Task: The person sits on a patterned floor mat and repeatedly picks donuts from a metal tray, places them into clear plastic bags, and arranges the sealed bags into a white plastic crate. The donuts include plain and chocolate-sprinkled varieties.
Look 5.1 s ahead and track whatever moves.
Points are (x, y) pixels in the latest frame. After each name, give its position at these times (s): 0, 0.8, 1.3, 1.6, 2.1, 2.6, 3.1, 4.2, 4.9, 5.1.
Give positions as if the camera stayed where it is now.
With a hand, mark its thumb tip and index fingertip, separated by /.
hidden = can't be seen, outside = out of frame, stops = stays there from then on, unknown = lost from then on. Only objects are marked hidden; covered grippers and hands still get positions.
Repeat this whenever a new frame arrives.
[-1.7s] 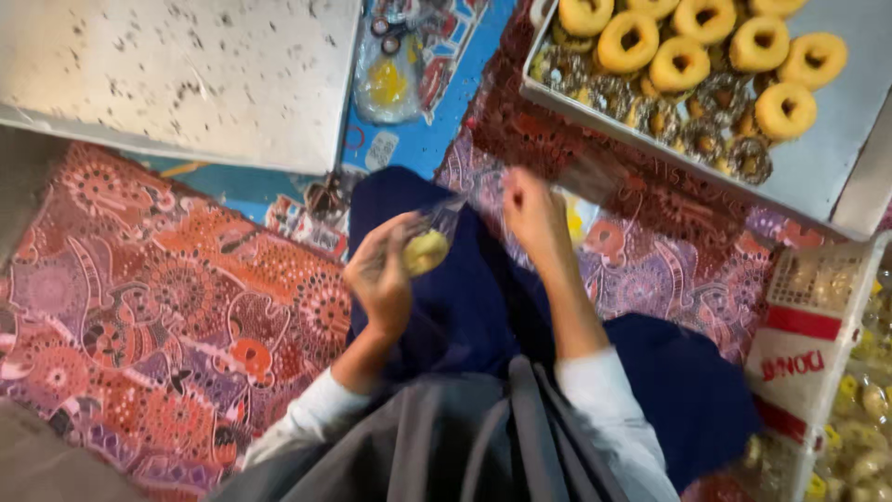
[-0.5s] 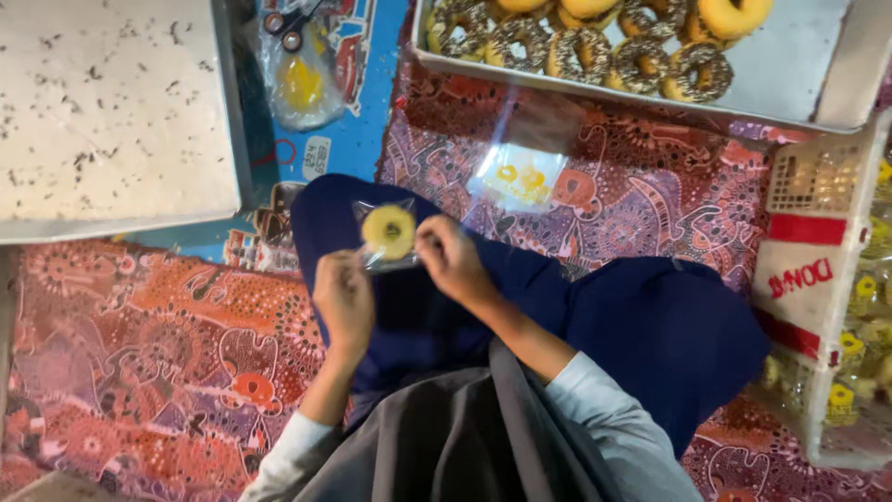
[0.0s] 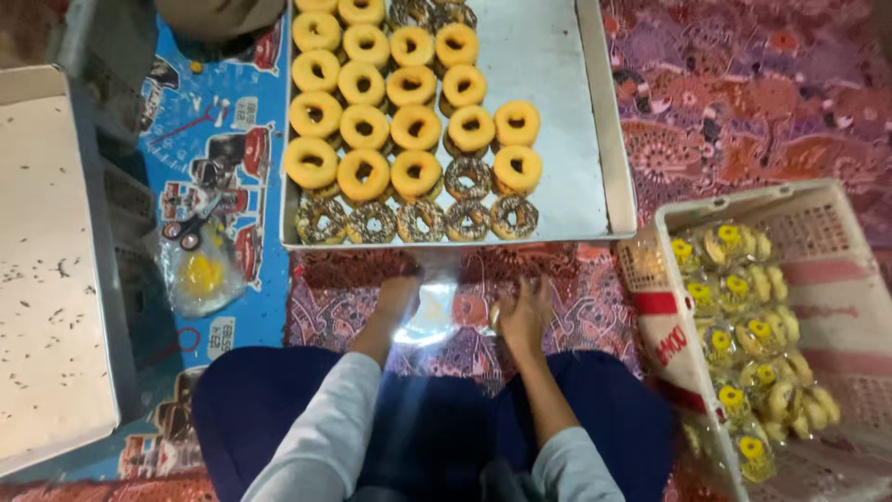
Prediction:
ring donut: (517, 169) (517, 169) (510, 161) (488, 187) (369, 276) (258, 440) (251, 469) (229, 421) (469, 318) (499, 310)
clear bag with yellow logo: (429, 300) (435, 302) (372, 225) (344, 224) (368, 265) (267, 424) (261, 460) (236, 414) (469, 318) (499, 310)
left hand: (412, 289)/(418, 275) (427, 289)/(423, 280) (337, 210)/(341, 212) (290, 218)/(329, 206) (315, 261)/(350, 219) (245, 407)/(252, 395) (255, 429)/(260, 412) (196, 457)/(208, 457) (432, 341)/(424, 328) (482, 308)/(480, 320)
right hand: (504, 296)/(522, 277) (444, 309)/(437, 278) (478, 173)/(516, 149) (481, 205)/(514, 172) (370, 306)/(404, 256) (288, 409)/(302, 392) (244, 439)/(210, 425) (278, 399)/(281, 400) (470, 310)/(471, 310) (501, 301)/(517, 303)

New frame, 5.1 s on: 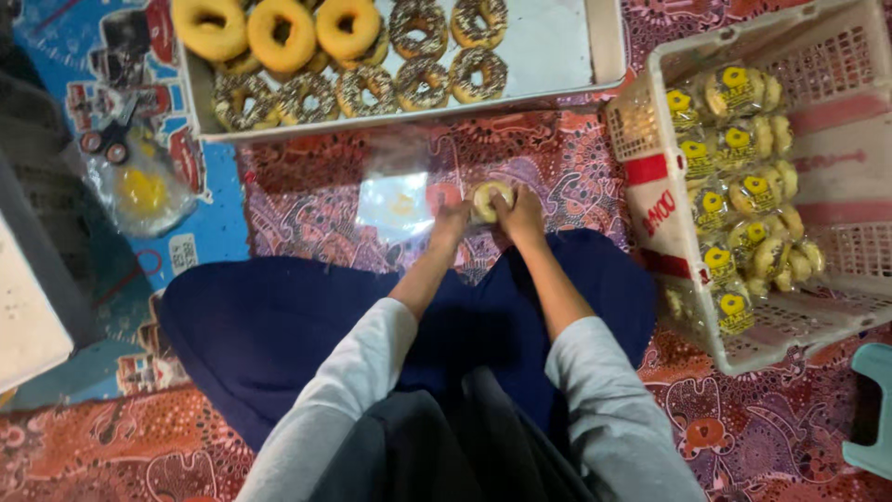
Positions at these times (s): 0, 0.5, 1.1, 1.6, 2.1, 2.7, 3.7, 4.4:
donut in clear bag: (491, 206) (448, 173) (793, 280) (773, 254) (755, 233) (771, 276) (767, 220) (779, 250)
ring donut: (491, 199) (463, 191) (799, 280) (778, 254) (759, 233) (774, 276) (768, 220) (779, 250)
clear bag with yellow logo: (491, 199) (463, 191) (799, 280) (778, 254) (759, 233) (774, 276) (768, 220) (779, 250)
clear bag with yellow logo: hidden hidden (406, 182) (397, 201) (401, 207) (403, 197) (452, 201) (426, 201)
left hand: (472, 198)/(471, 212) (464, 206)/(438, 181) (478, 193)/(472, 171) (387, 180)/(380, 171) (385, 182)/(384, 171) (380, 180)/(377, 173) (430, 192)/(430, 186) (434, 215)/(444, 197)
right hand: (493, 189)/(511, 190) (503, 183)/(502, 180) (819, 269)/(806, 258) (743, 268)/(787, 226) (725, 252)/(783, 202) (740, 289)/(800, 253) (735, 240)/(791, 208) (452, 208)/(443, 178)

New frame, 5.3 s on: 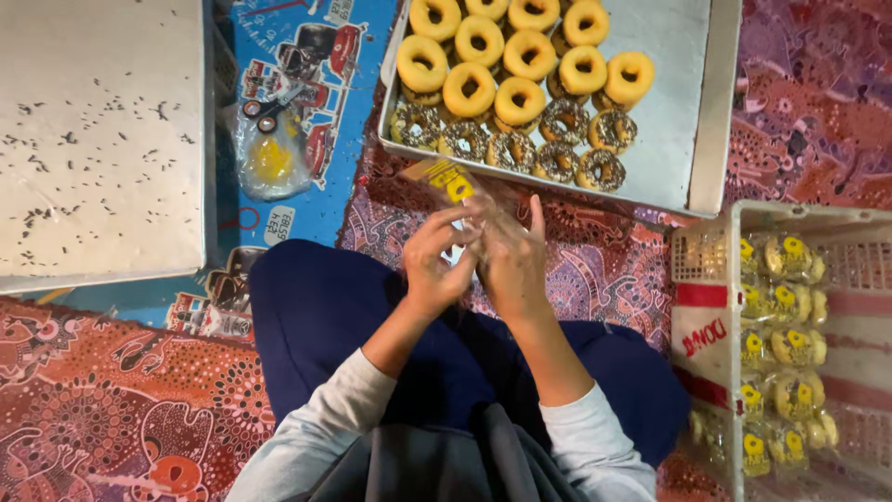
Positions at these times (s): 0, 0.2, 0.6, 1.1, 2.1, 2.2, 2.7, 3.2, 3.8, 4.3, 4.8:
ring donut: (468, 89) (468, 89) (468, 89) (477, 94) (342, 254) (329, 275) (322, 311) (342, 288) (334, 272) (530, 249) (544, 266)
clear bag with yellow logo: (449, 188) (433, 169) (389, 166) (353, 162) (334, 244) (326, 271) (322, 308) (343, 288) (334, 272) (530, 249) (544, 266)
left hand: (478, 244)/(479, 234) (452, 228)/(387, 184) (364, 135)/(355, 135) (307, 154)/(352, 140) (342, 268)/(336, 258) (328, 281)/(323, 273) (313, 284)/(318, 274) (326, 305)/(318, 290) (303, 292)/(305, 309) (487, 224)/(480, 208) (481, 224)/(475, 199)
right hand: (474, 231)/(472, 195) (447, 217)/(444, 178) (455, 138)/(434, 167) (459, 117)/(480, 69) (379, 259)/(373, 234) (364, 275)/(364, 258) (323, 295)/(302, 277) (366, 318)/(360, 275) (381, 275)/(381, 282) (547, 232)/(535, 243) (488, 219)/(489, 212)

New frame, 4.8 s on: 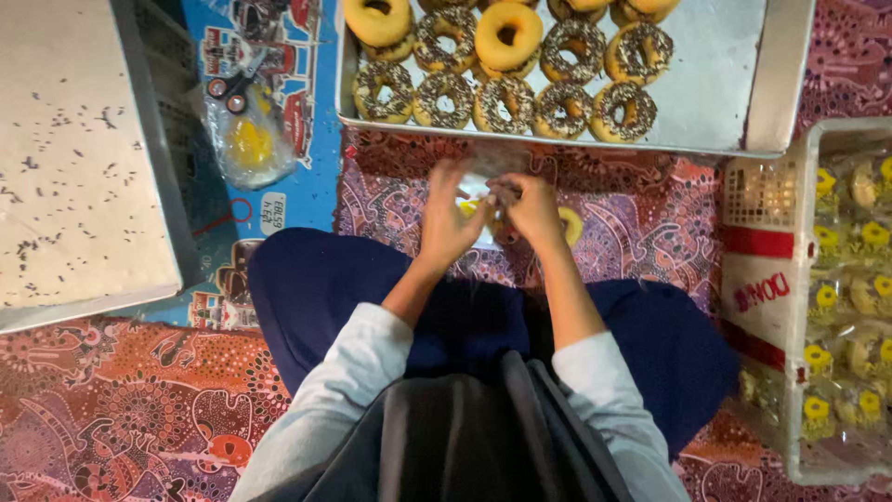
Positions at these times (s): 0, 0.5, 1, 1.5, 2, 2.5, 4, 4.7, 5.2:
ring donut: (567, 224) (567, 224) (567, 224) (567, 224) (567, 224) (567, 224) (567, 224) (567, 224) (549, 235)
clear bag with yellow logo: (567, 224) (567, 224) (567, 224) (567, 224) (567, 224) (567, 224) (567, 224) (567, 224) (549, 235)
ring donut: (378, 14) (378, 14) (368, 5) (294, 210) (325, 219) (282, 328) (297, 355) (459, 269) (560, 241)
clear bag with yellow logo: (477, 206) (436, 177) (306, 171) (287, 169) (330, 215) (291, 320) (302, 346) (459, 266) (559, 240)
left hand: (478, 197)/(468, 170) (454, 227)/(441, 208) (260, 147)/(273, 152) (250, 154)/(279, 141) (392, 259)/(314, 214) (303, 282)/(305, 276) (306, 295)/(313, 289) (434, 266)/(430, 263) (547, 226)/(553, 220)
right hand: (490, 187)/(492, 176) (440, 214)/(440, 174) (380, 36)/outside (341, 224)/(360, 161) (376, 219)/(401, 172) (349, 281)/(346, 264) (349, 282)/(340, 284) (481, 233)/(472, 234) (581, 220)/(571, 222)

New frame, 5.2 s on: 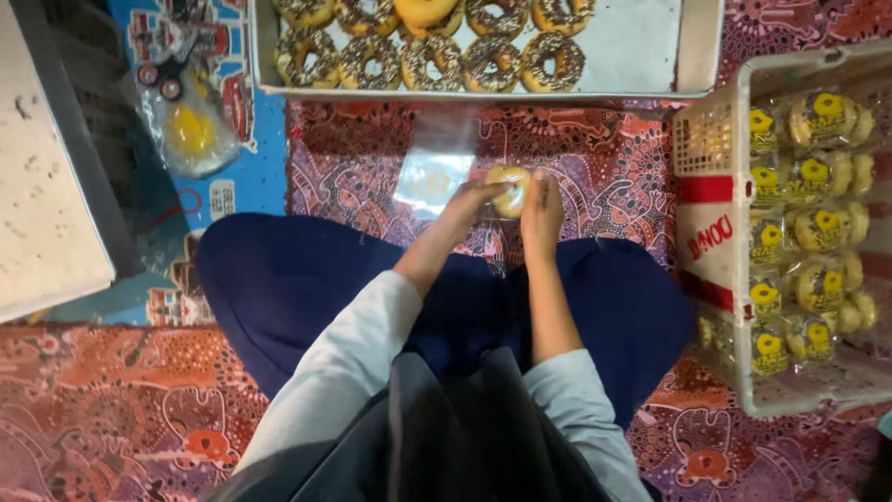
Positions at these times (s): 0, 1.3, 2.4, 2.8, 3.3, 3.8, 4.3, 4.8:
ring donut: (509, 190) hidden (881, 148) (881, 148) (881, 148) (881, 148) (881, 148) hidden
clear bag with yellow logo: (509, 190) hidden (881, 148) (881, 148) (881, 148) (881, 148) (881, 148) hidden
ring donut: (425, 7) (425, 7) (425, 7) (425, 7) (425, 7) outside (332, 135) (255, 244)
clear bag with yellow logo: hidden (449, 165) (400, 181) (410, 176) (325, 108) (269, 89) (281, 120) (227, 252)
left hand: (503, 185)/(511, 180) (436, 150)/(435, 150) (407, 154)/(399, 148) (413, 159)/(409, 149) (303, 79)/(292, 74) (231, 80)/(269, 70) (246, 88)/(295, 43) (273, 249)/(270, 238)
right hand: (537, 176)/(529, 180) (869, 148)/(864, 143) (417, 189)/(436, 136) (436, 187)/(421, 160) (384, 81)/(385, 65) outside (332, 171)/(344, 100) (311, 235)/(301, 211)

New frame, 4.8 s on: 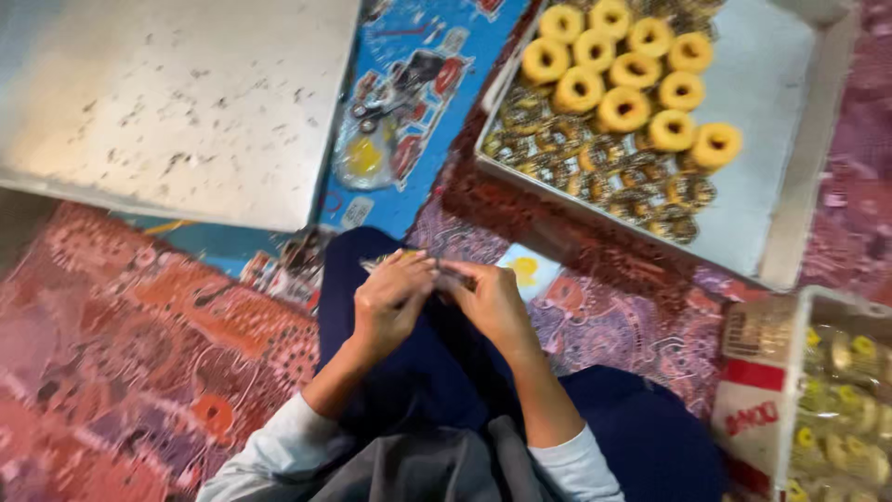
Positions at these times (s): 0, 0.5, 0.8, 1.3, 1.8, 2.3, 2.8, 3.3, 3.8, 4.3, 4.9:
ring donut: (415, 272) (391, 311) (393, 308) (400, 317) (400, 263) (561, 287) (577, 302) (592, 316) stops
clear bag with yellow logo: (411, 268) (390, 308) (394, 301) (402, 305) (401, 262) (562, 287) (577, 302) (592, 316) stops
clear bag with yellow logo: hidden hidden hidden hidden hidden (537, 274) (534, 275) (557, 263) (584, 231) (551, 182) (555, 202)
chocolate-sprinkled donut: (690, 191) (690, 191) (690, 191) (690, 191) (690, 191) (690, 191) (690, 191) (690, 191) (690, 191) (678, 198) (567, 214)
left hand: (427, 281)/(430, 271) (386, 290)/(389, 277) (375, 286)/(378, 272) (355, 283)/(378, 284) (373, 292)/(373, 304) (536, 262)/(529, 251) (525, 255)/(535, 245) (547, 247)/(548, 221) (571, 236)/(556, 191) (519, 151)/(539, 159) (516, 178)/(544, 156)
right hand: (448, 283)/(446, 262) (393, 292)/(380, 273) (446, 267)/(444, 254) (424, 302)/(416, 291) (442, 285)/(441, 287) (576, 282)/(565, 278) (577, 267)/(589, 261) (570, 263)/(574, 252) (573, 266)/(584, 239) (651, 206)/(699, 207) (552, 233)/(600, 204)

